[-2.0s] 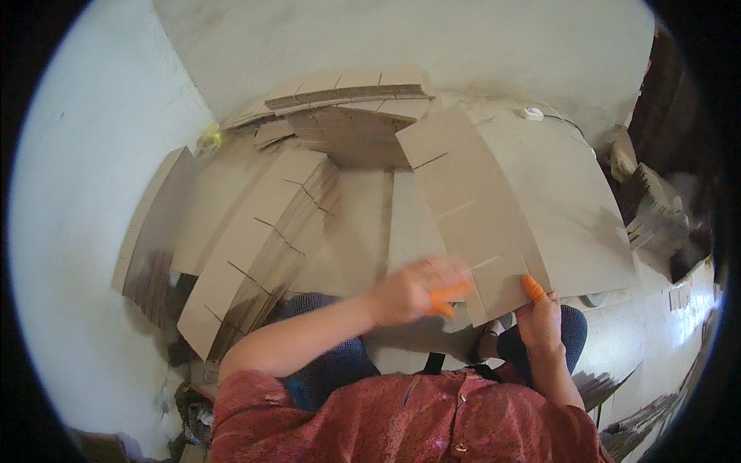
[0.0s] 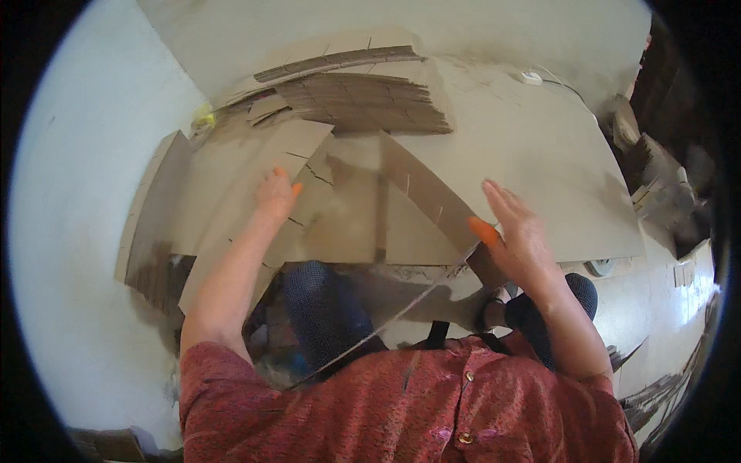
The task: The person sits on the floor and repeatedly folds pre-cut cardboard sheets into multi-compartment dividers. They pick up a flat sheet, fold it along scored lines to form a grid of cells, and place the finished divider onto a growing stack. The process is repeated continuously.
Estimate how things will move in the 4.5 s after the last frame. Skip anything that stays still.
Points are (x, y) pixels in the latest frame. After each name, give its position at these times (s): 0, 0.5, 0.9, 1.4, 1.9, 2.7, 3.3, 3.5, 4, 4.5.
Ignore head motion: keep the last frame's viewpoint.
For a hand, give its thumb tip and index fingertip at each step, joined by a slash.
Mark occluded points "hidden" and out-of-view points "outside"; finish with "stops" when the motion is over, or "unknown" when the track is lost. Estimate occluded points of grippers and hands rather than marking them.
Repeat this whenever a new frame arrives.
short slotted cardboard strip: (434, 203) (435, 202) (461, 185) (469, 206) (457, 190) (500, 214) (537, 169) (537, 160) (600, 194) (600, 194)
long slotted cardboard strip: (388, 322) (403, 327) (411, 321) (416, 333) (429, 321) (446, 331) (473, 279) (485, 270) (504, 251) (504, 251)
long slotted cardboard strip: (245, 214) (260, 215) (352, 272) (405, 286) (411, 289) (439, 281) (480, 244) (489, 232) (508, 225) (508, 225)
long slotted cardboard strip: hidden hidden (259, 202) (259, 202) (308, 263) (388, 264) (456, 217) (465, 210) (475, 209) (475, 209)
short slotted cardboard strip: hidden hidden hidden hidden hidden hidden (332, 44) (340, 46) (347, 47) (572, 140)
left hand: (297, 181)/(280, 172) (289, 165)/(277, 176) (401, 210)/(395, 207) (340, 179)/(320, 157) (356, 181)/(351, 181) (434, 199)/(425, 203) (379, 61)/(373, 35) (387, 62)/(385, 46) (372, 46)/(371, 44) (513, 226)/(521, 200)
right hand: (483, 220)/(491, 190) (497, 237)/(495, 214) (510, 251)/(501, 210) (514, 248)/(502, 216) (520, 259)/(508, 223) (532, 261)/(517, 229) (563, 206)/(553, 181) (567, 200)/(557, 177) (573, 173)/(572, 150) (606, 205)/(605, 189)

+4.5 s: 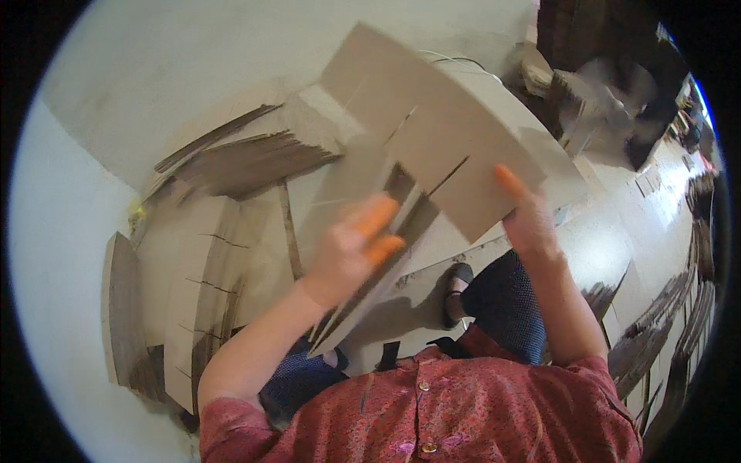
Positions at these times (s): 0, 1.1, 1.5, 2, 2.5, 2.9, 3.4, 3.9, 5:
short slotted cardboard strip: (485, 168) (485, 168) (485, 168) (485, 168) (485, 168) (485, 168) (474, 168) (446, 142) (439, 142)
long slotted cardboard strip: (388, 278) (388, 278) (388, 278) (424, 266) (428, 281) (428, 281) (408, 297) (409, 266) (382, 289)
long slotted cardboard strip: (376, 264) (376, 264) (376, 264) (376, 264) (401, 235) (394, 241) (370, 258) (360, 239) (331, 266)
long slotted cardboard strip: (359, 249) (351, 231) (382, 219) (382, 219) (382, 219) (348, 223) (331, 249) (310, 227) (300, 244)
short slotted cardboard strip: (428, 127) (434, 174) (432, 178) (425, 176) (430, 182) (434, 186) (426, 202) (411, 176) (412, 173)
short slotted cardboard strip: hidden hidden hidden hidden hidden hidden (213, 119) (215, 120) (373, 189)
left hand: (397, 240)/(397, 211) (320, 246)/(321, 234) (350, 227)/(346, 203) (437, 241)/(432, 228) (402, 218)/(390, 207) (399, 202)/(386, 186) (355, 195)/(345, 195) (248, 117)/(242, 108) (292, 163)/(289, 155)
right hand: (505, 172)/(500, 154) (507, 210)/(500, 203) (499, 221)/(495, 216) (485, 222)/(483, 217) (494, 234)/(490, 200) (499, 242)/(486, 206) (494, 243)/(474, 209) (477, 202)/(459, 175) (465, 247)/(460, 238)

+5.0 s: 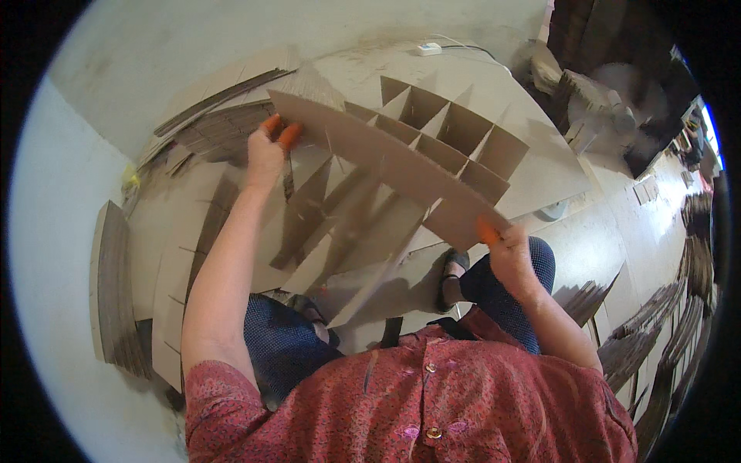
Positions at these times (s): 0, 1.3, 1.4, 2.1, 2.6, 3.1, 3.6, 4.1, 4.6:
short slotted cardboard strip: (456, 120) (476, 109) (494, 110) (486, 111) (486, 111) (486, 111) (477, 105) (479, 115) (566, 174)
long slotted cardboard strip: (388, 264) (437, 210) (440, 215) (423, 226) (405, 237) (405, 237) (447, 202) hidden hidden
long slotted cardboard strip: (336, 237) (382, 192) (393, 185) (371, 202) (349, 220) (349, 220) (391, 175) hidden hidden
long slotted cardboard strip: (303, 214) (335, 171) (344, 165) (320, 183) (297, 201) (297, 201) (349, 152) hidden hidden
short slotted cardboard strip: (426, 148) (447, 133) (461, 133) (461, 132) (461, 132) (461, 132) (454, 129) (449, 137) hidden
short slotted cardboard strip: (388, 160) (409, 171) (426, 166) (420, 164) (414, 161) (414, 161) (418, 167) (432, 175) hidden
short slotted cardboard strip: (222, 83) (212, 82) (235, 73) (408, 129) (370, 168) (370, 190) (373, 205) (403, 228) hidden
left hand: (302, 129)/(298, 122) (260, 91)/(246, 66) (269, 82)/(259, 59) (370, 198)/(382, 167) (287, 131)/(287, 121) (294, 157)/(288, 147) (309, 196)/(308, 185) (348, 203)/(351, 184) (388, 244)/(398, 234)
right hand: (475, 228)/(470, 218) (482, 207)/(464, 178) (485, 205)/(470, 177) (455, 181)/(450, 164) (477, 221)/(469, 211) (451, 237)/(448, 217) (453, 246)/(430, 205) (426, 220)/(459, 198) (581, 259)/(611, 224)

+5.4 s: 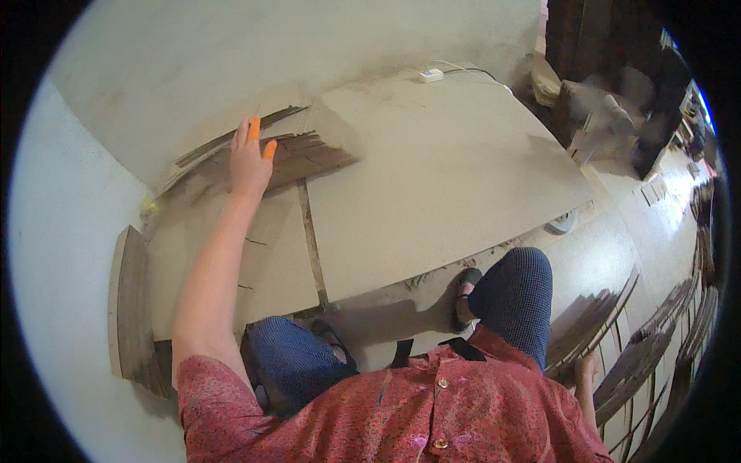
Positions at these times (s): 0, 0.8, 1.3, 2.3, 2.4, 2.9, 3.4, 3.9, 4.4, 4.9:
short slotted cardboard strip: (237, 116) (327, 158) (390, 235) (388, 234) (392, 236) (382, 233) (373, 231) (373, 236) (363, 235) (377, 229)
long slotted cardboard strip: (197, 293) (197, 293) (195, 299) (377, 343) (382, 328) (375, 346) (382, 343) (378, 333) (368, 350) (379, 360)
long slotted cardboard strip: hidden hidden hidden (279, 281) (279, 281) (275, 296) (349, 331) (330, 335) (332, 344) (346, 339)
long slotted cardboard strip: hidden hidden hidden (204, 282) (204, 282) (204, 282) (204, 282) (204, 282) (203, 290) (226, 293)
left hand: (270, 142)/(257, 118) (360, 210)/(368, 188) (223, 261)/(214, 262) (410, 286)/(404, 272) (390, 279)/(378, 252) (301, 267)/(298, 262) (362, 266)/(361, 263) (315, 241)/(307, 231) (228, 256)/(219, 259) (242, 242)/(231, 245)
right hand: (577, 362)/(588, 353) (500, 249)/(490, 230) (456, 278)/(454, 277) (458, 264)/(458, 261) (459, 269)/(457, 261) (422, 238)/(419, 228) (432, 246)/(428, 240) (425, 245)/(409, 221) (418, 247)/(399, 223) (441, 255)/(422, 227)

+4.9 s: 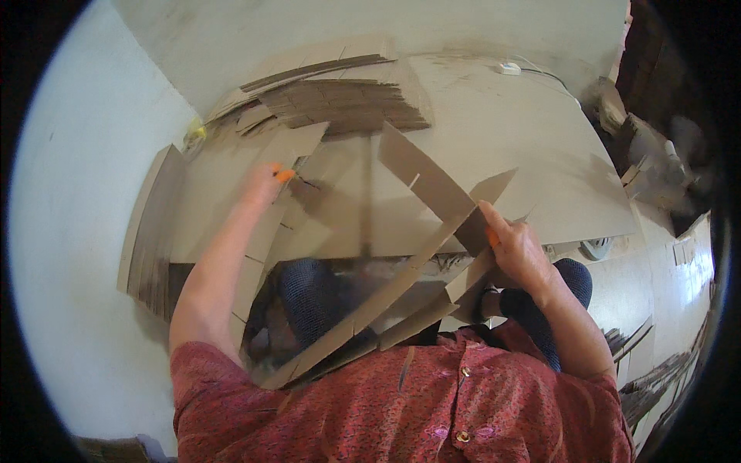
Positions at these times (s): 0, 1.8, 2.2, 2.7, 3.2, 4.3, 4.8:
short slotted cardboard strip: (440, 193) (502, 150) (526, 157) stops
long slotted cardboard strip: (419, 321) (464, 250) (485, 247) stops
long slotted cardboard strip: (391, 292) (451, 229) (462, 217) (462, 217) (462, 217) (457, 220) (453, 218)
long slotted cardboard strip: (264, 226) (401, 188) (424, 188) (424, 188) (403, 197) (395, 185) (395, 185)
short slotted cardboard strip: (313, 56) (313, 56) (313, 59) (498, 96) (526, 129) (506, 157) (511, 169)
left hand: (293, 179)/(280, 180) (351, 66)/(343, 41) (343, 54)/(343, 52) (466, 183)/(472, 151) (380, 201)/(380, 191) (485, 213)/(487, 194) (470, 193)/(460, 187)
right hand: (494, 235)/(483, 203) (530, 166)/(518, 146) (542, 143)/(544, 116) (571, 170)/(564, 155) (588, 205)/(582, 193) (559, 215)/(557, 207) (561, 230)/(560, 222)

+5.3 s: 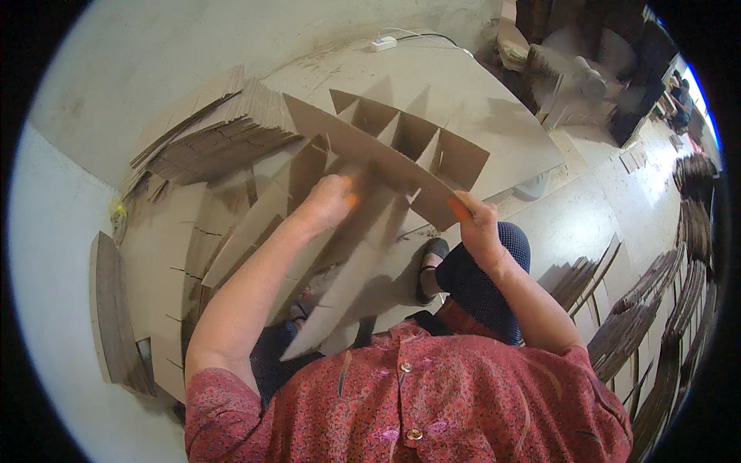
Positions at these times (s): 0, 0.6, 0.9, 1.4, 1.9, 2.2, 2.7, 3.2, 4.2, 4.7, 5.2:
short slotted cardboard strip: (411, 133) (411, 133) (411, 133) (411, 133) (411, 133) (416, 131) (399, 112) (387, 111) (387, 111) (387, 111) (394, 107)
long slotted cardboard strip: (353, 272) (353, 272) (353, 272) (353, 272) (353, 272) (357, 268) (360, 237) (320, 252) (320, 252) (320, 252) (354, 245)
long slotted cardboard strip: (324, 237) (311, 244) (329, 236) (327, 237) (316, 235) (322, 245) (325, 222) (300, 249) (300, 249) (300, 249) (327, 226)
long slotted cardboard strip: (269, 211) (275, 209) (269, 216) (269, 216) (288, 216) (289, 221) (279, 213) (259, 238) (259, 238) (259, 238) (280, 211)
short slotted cardboard strip: (376, 156) (366, 154) (367, 156) (366, 160) (365, 160) (361, 166) (354, 144) (329, 145) (329, 145) (329, 145) (347, 142)
short slotted cardboard strip: (183, 110) (183, 110) (183, 110) (183, 110) (183, 110) (183, 110) (180, 115) (208, 104) (318, 162) (333, 188) (339, 194)
left hand: (352, 200)/(345, 196) (326, 170)/(312, 150) (349, 206)/(337, 207) (349, 203)/(338, 203) (303, 178)/(295, 180) (299, 169)/(291, 166) (210, 109)/(206, 97) (234, 123)/(237, 102) (235, 156)/(238, 151) (259, 182)/(254, 176) (260, 179)/(253, 176)
right hand: (454, 202)/(450, 194) (450, 206)/(440, 165) (450, 207)/(425, 173) (452, 205)/(426, 171) (454, 205)/(432, 170) (445, 202)/(421, 173) (437, 164)/(413, 142) (384, 137)/(378, 119) (441, 198)/(432, 188) (429, 215)/(425, 178) (425, 216)/(387, 184)

